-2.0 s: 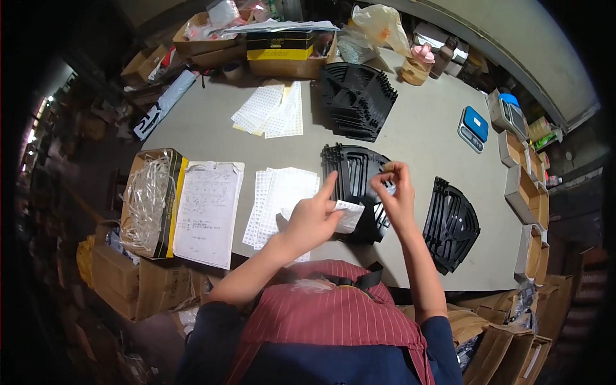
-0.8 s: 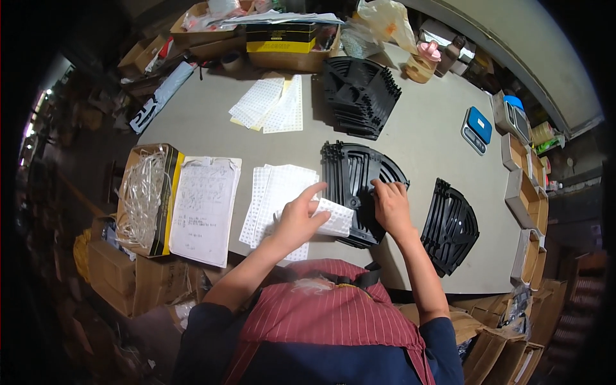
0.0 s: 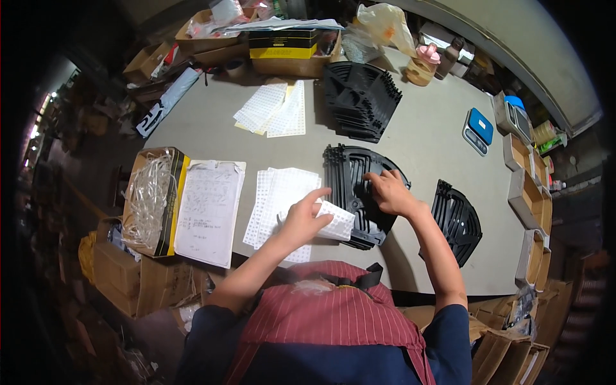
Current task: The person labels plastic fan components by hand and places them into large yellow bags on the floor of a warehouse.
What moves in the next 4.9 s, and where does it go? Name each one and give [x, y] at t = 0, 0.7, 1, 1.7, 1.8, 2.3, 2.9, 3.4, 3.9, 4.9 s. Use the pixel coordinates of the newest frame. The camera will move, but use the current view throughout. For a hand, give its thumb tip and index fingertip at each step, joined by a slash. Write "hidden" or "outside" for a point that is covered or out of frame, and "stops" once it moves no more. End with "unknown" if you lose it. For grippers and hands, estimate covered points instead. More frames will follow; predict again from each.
white sticker sheet: [331, 221] [334, 220] [325, 220] [320, 249] [307, 243] [290, 208] [306, 241] [323, 247] [316, 241] [292, 231]
left hand: [329, 218]/[329, 191] [334, 213]/[330, 186] [316, 210]/[310, 184] [348, 212]/[349, 209] [353, 213]/[351, 210] [345, 218]/[351, 215] [346, 211]/[343, 209] [344, 203]/[346, 203] [343, 201]/[341, 198] [301, 185]/[300, 179]
right hand: [380, 196]/[367, 179] [364, 199]/[365, 186] [363, 196]/[362, 182] [369, 209]/[366, 185] [369, 210]/[366, 184] [361, 213]/[357, 189] [353, 211]/[358, 186] [357, 207]/[363, 183] [354, 203]/[359, 178] [385, 183]/[392, 172]

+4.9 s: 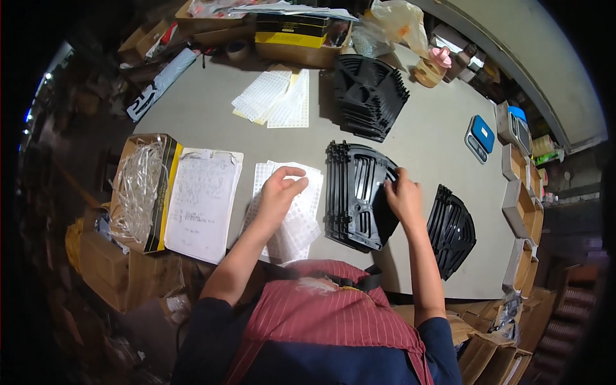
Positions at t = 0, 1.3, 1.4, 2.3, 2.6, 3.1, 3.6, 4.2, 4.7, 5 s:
white sticker sheet: [293, 231] [348, 239] [348, 238] [356, 233] [348, 232] [323, 233] [326, 231] [313, 227] [354, 239] [350, 247]
black fan-shaped plastic part: hidden [382, 192] [382, 192] [382, 192] [382, 192] [382, 192] [377, 197] [466, 239] stops
left hand: [305, 183]/[304, 176] [374, 184]/[370, 175] [368, 188]/[364, 176] [356, 216]/[357, 178] [350, 213]/[347, 173] [325, 212]/[316, 177] [327, 210]/[322, 179] [308, 204]/[311, 181] [355, 217]/[357, 183] [353, 217]/[357, 182]
right hand: [388, 185]/[396, 174] [368, 225]/[375, 206] [367, 218]/[375, 199] [374, 216]/[379, 206] [374, 196]/[385, 182] [377, 185]/[373, 174] [366, 183]/[383, 165] [465, 234]/[479, 226] [380, 221]/[386, 209] [368, 216]/[371, 208]

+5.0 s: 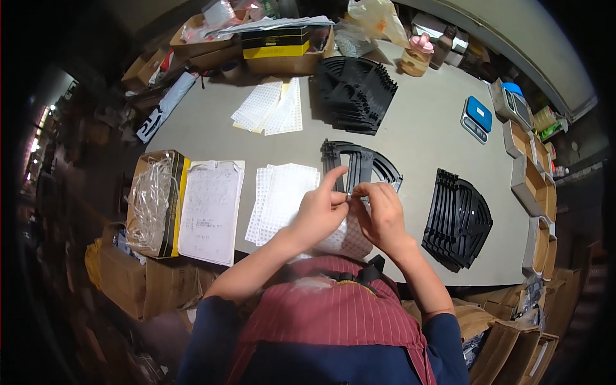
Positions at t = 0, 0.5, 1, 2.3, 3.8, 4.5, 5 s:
white sticker sheet: [345, 234] [339, 229] [324, 225] [358, 218] [337, 224] [330, 229] [328, 230]
left hand: [344, 205]/[345, 171] [335, 206]/[328, 174] [313, 202]/[306, 176] [345, 202]/[346, 176] [344, 217]/[341, 203] [344, 214]/[340, 205] [337, 214]/[335, 205]
right hand: [359, 202]/[359, 192] [377, 166]/[378, 157] [378, 183]/[377, 171] [411, 218]/[416, 205] [356, 215]/[358, 205] [353, 207]/[361, 191] [360, 184]/[366, 172]

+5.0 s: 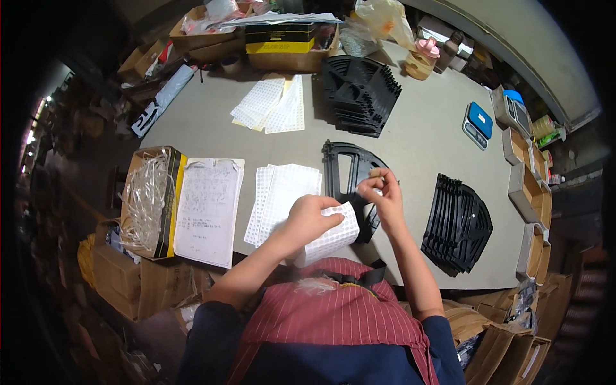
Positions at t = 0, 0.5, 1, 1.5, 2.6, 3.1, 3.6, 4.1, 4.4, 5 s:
white sticker sheet: [330, 234] [322, 233] [334, 236] [326, 234] [338, 238] [324, 237] [315, 233] [319, 235] [320, 233] [328, 238]
black fan-shaped plastic part: [362, 184] [362, 184] [370, 188] [480, 227] [471, 224] stops
left hand: [341, 218]/[338, 209] [330, 216]/[328, 207] [341, 225]/[342, 216] [337, 220]/[343, 211] [353, 221]/[353, 215] [336, 219]/[338, 211] [321, 213]/[323, 204] [327, 216]/[328, 207] [325, 213]/[327, 203] [337, 224]/[340, 214]
right hand: [364, 188]/[370, 176] [368, 188]/[364, 178] [368, 182]/[382, 169] [481, 220]/[490, 209] [367, 219]/[372, 210] [365, 174]/[368, 163] [369, 181]/[368, 176] [366, 171]/[370, 162] [361, 172]/[357, 166] [356, 183]/[370, 172]

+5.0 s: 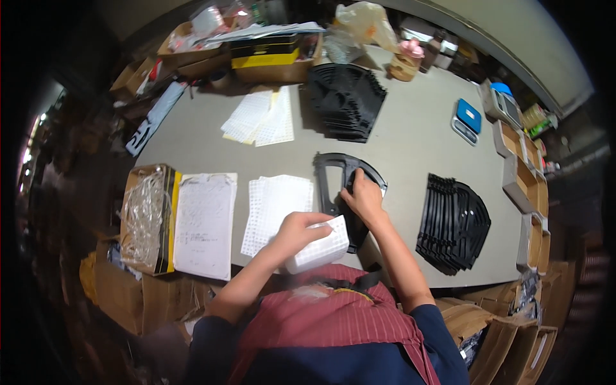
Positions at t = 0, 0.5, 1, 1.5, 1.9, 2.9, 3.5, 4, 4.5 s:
white sticker sheet: [321, 245] [304, 243] [337, 243] [333, 253] [329, 250] [295, 242] [300, 235] [274, 235] [312, 231]
black fan-shaped plastic part: [350, 195] [483, 214] [471, 223] [471, 223] [471, 223] [471, 223] [471, 223] hidden hidden
black fan-shaped plastic part: hidden [346, 198] [346, 198] [346, 198] [346, 198] [346, 198] [345, 200] [484, 201] [473, 225]
left hand: [328, 231]/[330, 221] [310, 228]/[317, 220] [351, 232]/[357, 223] [345, 233]/[351, 227] [343, 232]/[349, 223] [298, 221]/[303, 210] [299, 213]/[304, 203] [269, 210]/[274, 199] [314, 216]/[317, 207]
right hand: [345, 189]/[359, 177] [481, 211]/[491, 198] [413, 219]/[417, 208] [362, 234]/[364, 225] [363, 227]/[366, 214] [349, 198]/[341, 189] [339, 196]/[350, 178] [481, 197]/[491, 183] [466, 214]/[473, 207]

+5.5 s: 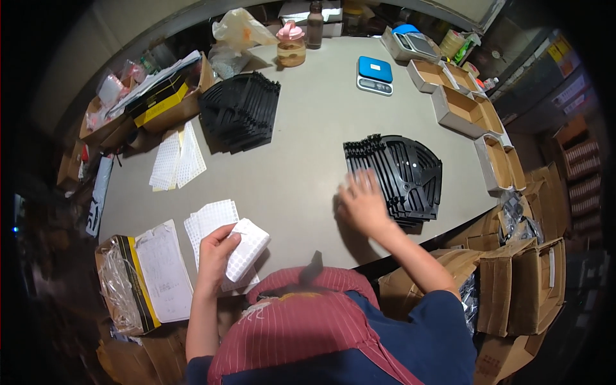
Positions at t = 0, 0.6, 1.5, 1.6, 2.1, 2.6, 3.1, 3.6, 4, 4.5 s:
white sticker sheet: [246, 249] [251, 247] [241, 259] [238, 256] [206, 244] [198, 198] [187, 232] stops
black fan-shaped plastic part: [414, 175] [450, 153] [445, 148] stops
stack of black fan-shaped plastic parts: [394, 180] [434, 155] stops
left hand: [238, 237]/[241, 227] [240, 238]/[243, 228] [219, 232]/[219, 228] [210, 231]/[210, 228] [206, 254]/[200, 243] [227, 267]/[204, 253] [226, 275]/[215, 261] unknown
right hand: [349, 201]/[350, 181] [398, 179]/[395, 158] [257, 238]/[254, 236] [250, 231]/[250, 230] [219, 225]/[215, 219] [220, 199]/[219, 189] [242, 222]/[233, 211] [283, 223]/[275, 217] stops

